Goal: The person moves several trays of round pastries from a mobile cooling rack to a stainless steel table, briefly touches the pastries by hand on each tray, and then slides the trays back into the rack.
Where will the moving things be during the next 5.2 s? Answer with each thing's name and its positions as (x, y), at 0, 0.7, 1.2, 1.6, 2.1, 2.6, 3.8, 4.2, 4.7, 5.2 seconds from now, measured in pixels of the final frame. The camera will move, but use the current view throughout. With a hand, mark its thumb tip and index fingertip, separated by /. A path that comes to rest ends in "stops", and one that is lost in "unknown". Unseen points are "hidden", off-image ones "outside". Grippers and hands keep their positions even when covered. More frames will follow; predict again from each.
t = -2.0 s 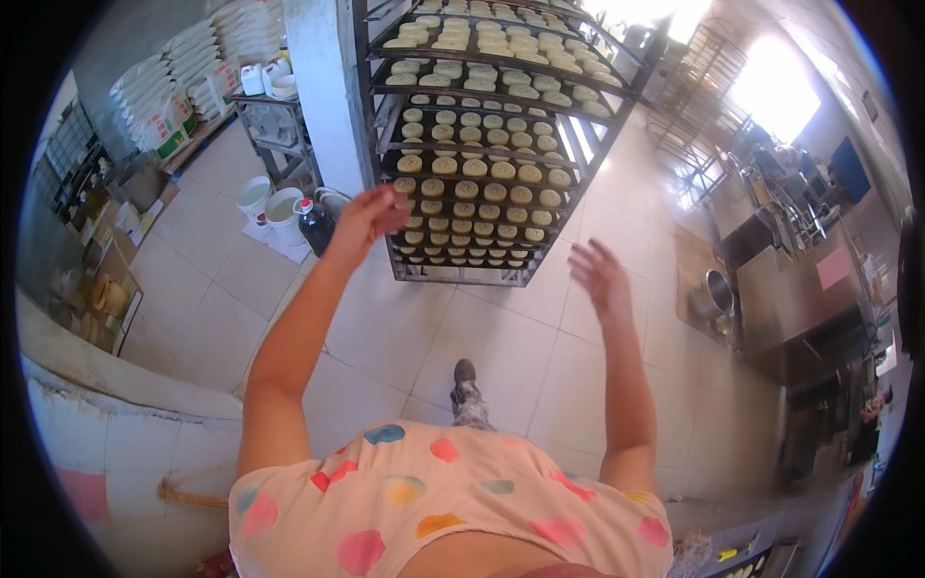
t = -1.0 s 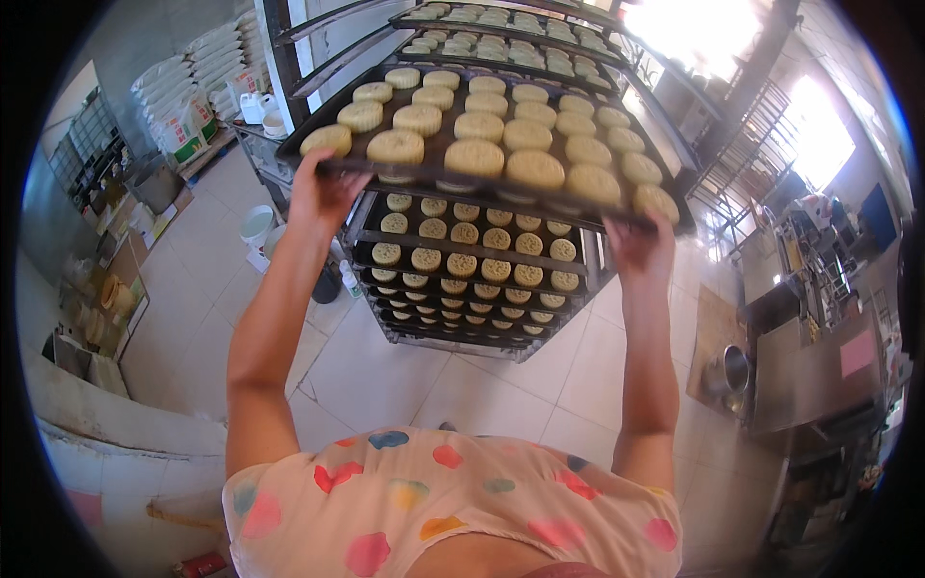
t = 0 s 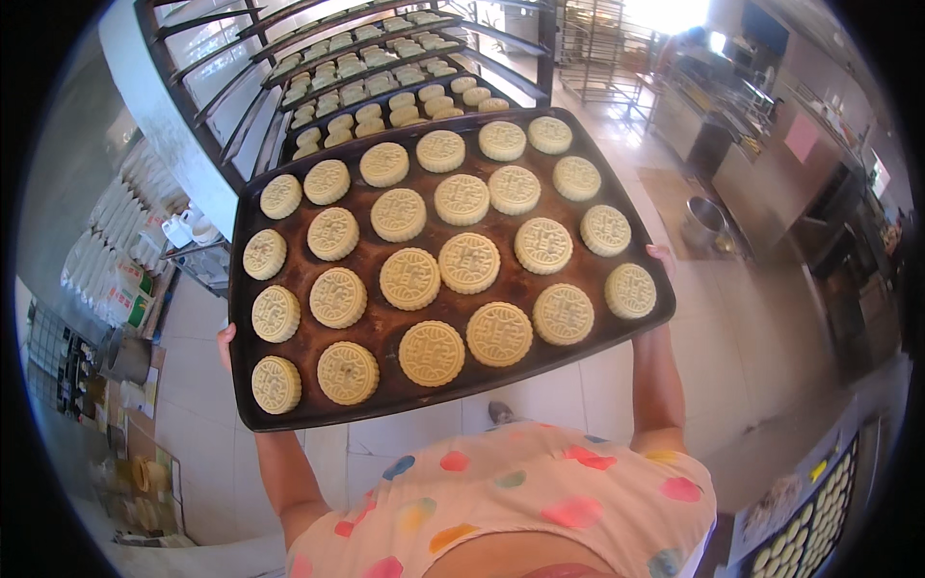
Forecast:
dark baking tray of round pastries: (438, 249) (317, 71) (162, 54) (260, 181) (400, 329) (408, 386) (433, 441) (474, 456) (515, 459) (522, 465)
left hand: (236, 319)/(259, 288) (273, 192)/(302, 195) (294, 95)/(314, 100) (365, 128)/(392, 139) (391, 200)/(412, 233) (400, 219)/(423, 254) (415, 242)/(436, 280) (420, 241)/(440, 279) (431, 241)/(449, 277) (443, 242)/(461, 276)

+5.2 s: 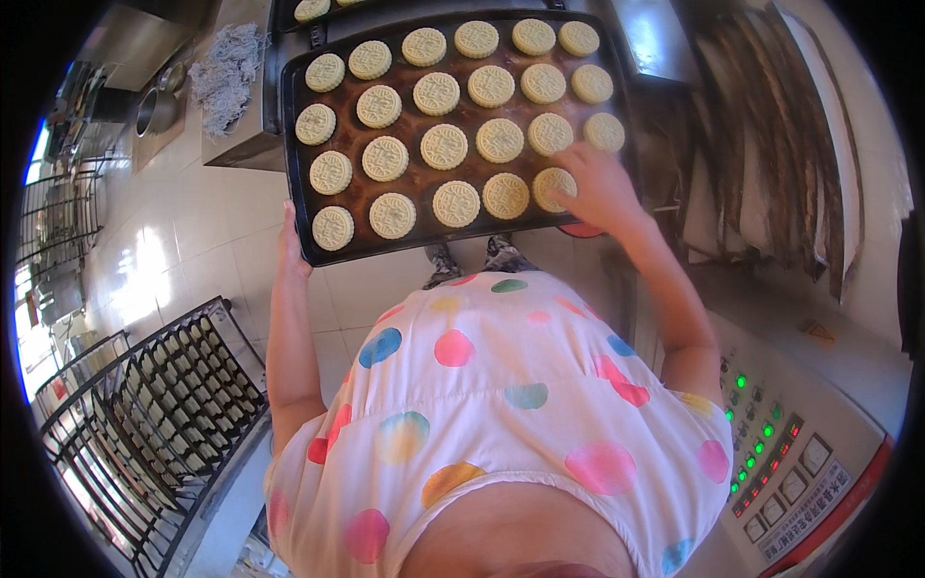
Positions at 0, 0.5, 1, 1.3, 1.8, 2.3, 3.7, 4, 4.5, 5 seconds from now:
dark baking tray of round pastries: (451, 130) (452, 122) (457, 120) (456, 118) (456, 118) (452, 109) (448, 70) (448, 76) (447, 72) (446, 65)
left hand: (289, 203)/(314, 199) (288, 193)/(312, 191) (290, 190)/(315, 188) (291, 188)/(316, 186) (293, 186)/(319, 185) (297, 182)/(324, 184) (303, 136)/(320, 156) (302, 137)/(317, 160) (297, 134)/(307, 150) (296, 126)/(304, 142)
right hand: (556, 188)/(561, 154) (541, 200)/(540, 166) (503, 208)/(505, 168) (499, 206)/(492, 175) (553, 170)/(566, 152) (633, 150)/(625, 168) (622, 111)/(621, 124) (619, 112)/(616, 126) (612, 102)/(609, 112) (610, 97)/(608, 108)

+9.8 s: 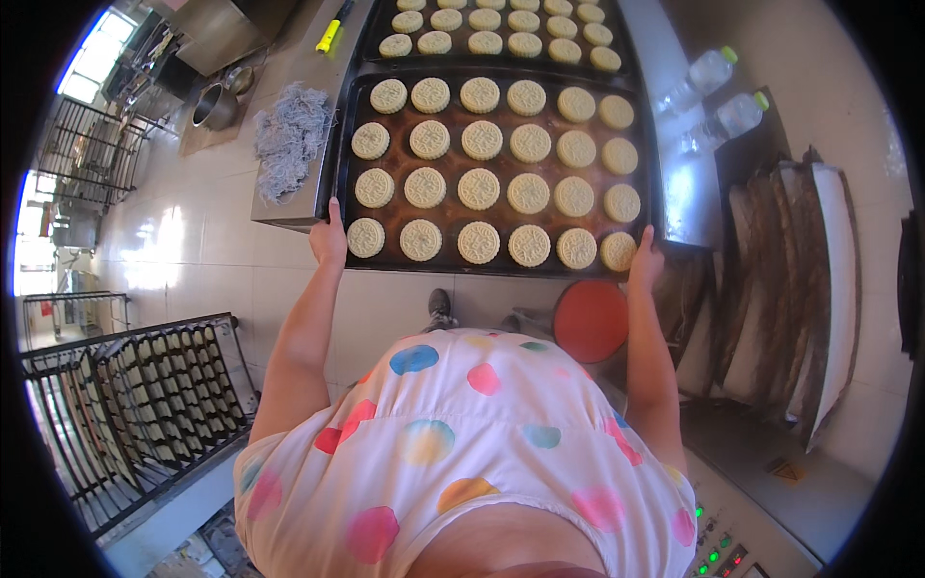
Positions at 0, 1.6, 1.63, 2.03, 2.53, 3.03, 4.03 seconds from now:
dark baking tray of round pastries: (491, 169) (476, 136) (476, 135) (483, 135) (485, 133) (487, 128) (485, 124)
left hand: (335, 200)/(336, 228) (369, 226)/(380, 217) (370, 225)/(380, 217) (362, 222)/(369, 210) (364, 218)/(366, 206) (364, 209)/(366, 202) (371, 204)/(369, 194)
right hand: (650, 228)/(641, 245) (643, 225)/(635, 222) (642, 225)/(634, 222) (636, 237)/(628, 232) (620, 238)/(621, 237) (618, 230)/(617, 224) (609, 221)/(610, 218)

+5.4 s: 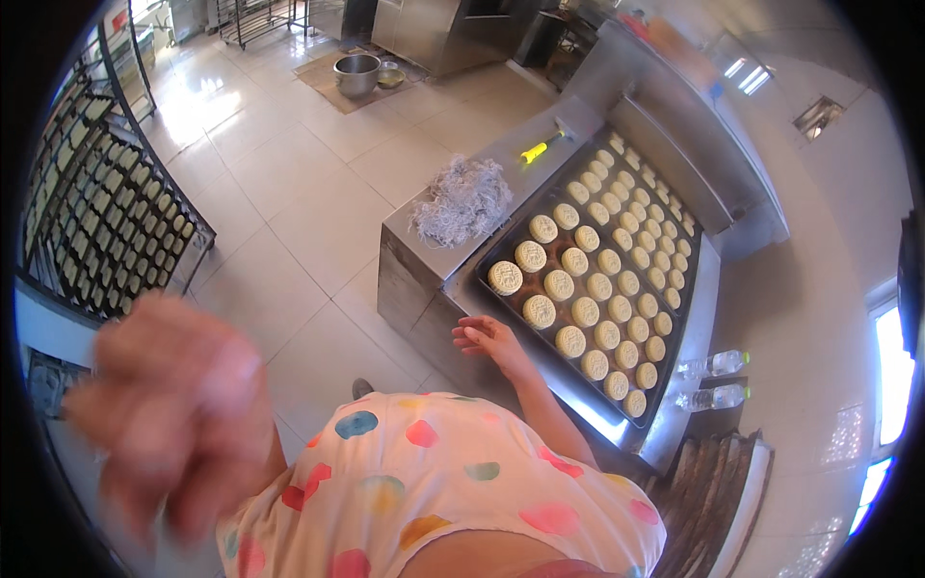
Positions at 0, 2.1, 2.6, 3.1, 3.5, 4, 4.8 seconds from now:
right hand: (471, 331)/(464, 323) (444, 311)/(434, 306) (438, 305)/(430, 302) (438, 304)/(430, 300) (425, 300)/(415, 298) (349, 261)/(341, 264) (277, 211)/(275, 217)

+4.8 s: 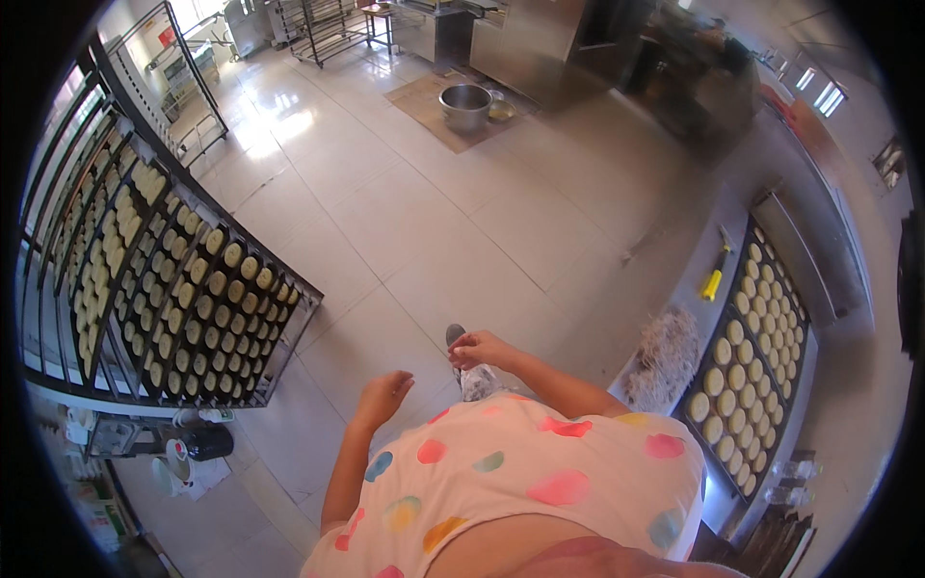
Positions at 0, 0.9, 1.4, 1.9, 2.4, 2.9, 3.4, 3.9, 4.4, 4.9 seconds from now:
left hand: (409, 383)/(408, 378) (402, 216)/(402, 216) (381, 259)/(385, 260) (411, 271)/(415, 270) (458, 331)/(462, 330) (424, 334)/(423, 330) (400, 297)/(402, 298) (386, 229)/(388, 231) (358, 135)/(360, 137) (295, 176)/(293, 183)
right hand: (457, 350)/(451, 350) (506, 294)/(506, 298) (469, 330)/(468, 334) (483, 380)/(482, 382) (512, 423)/(511, 428) (536, 396)/(537, 397) (508, 343)/(506, 343) (476, 337)/(475, 338) (460, 231)/(460, 235) (399, 135)/(400, 138)

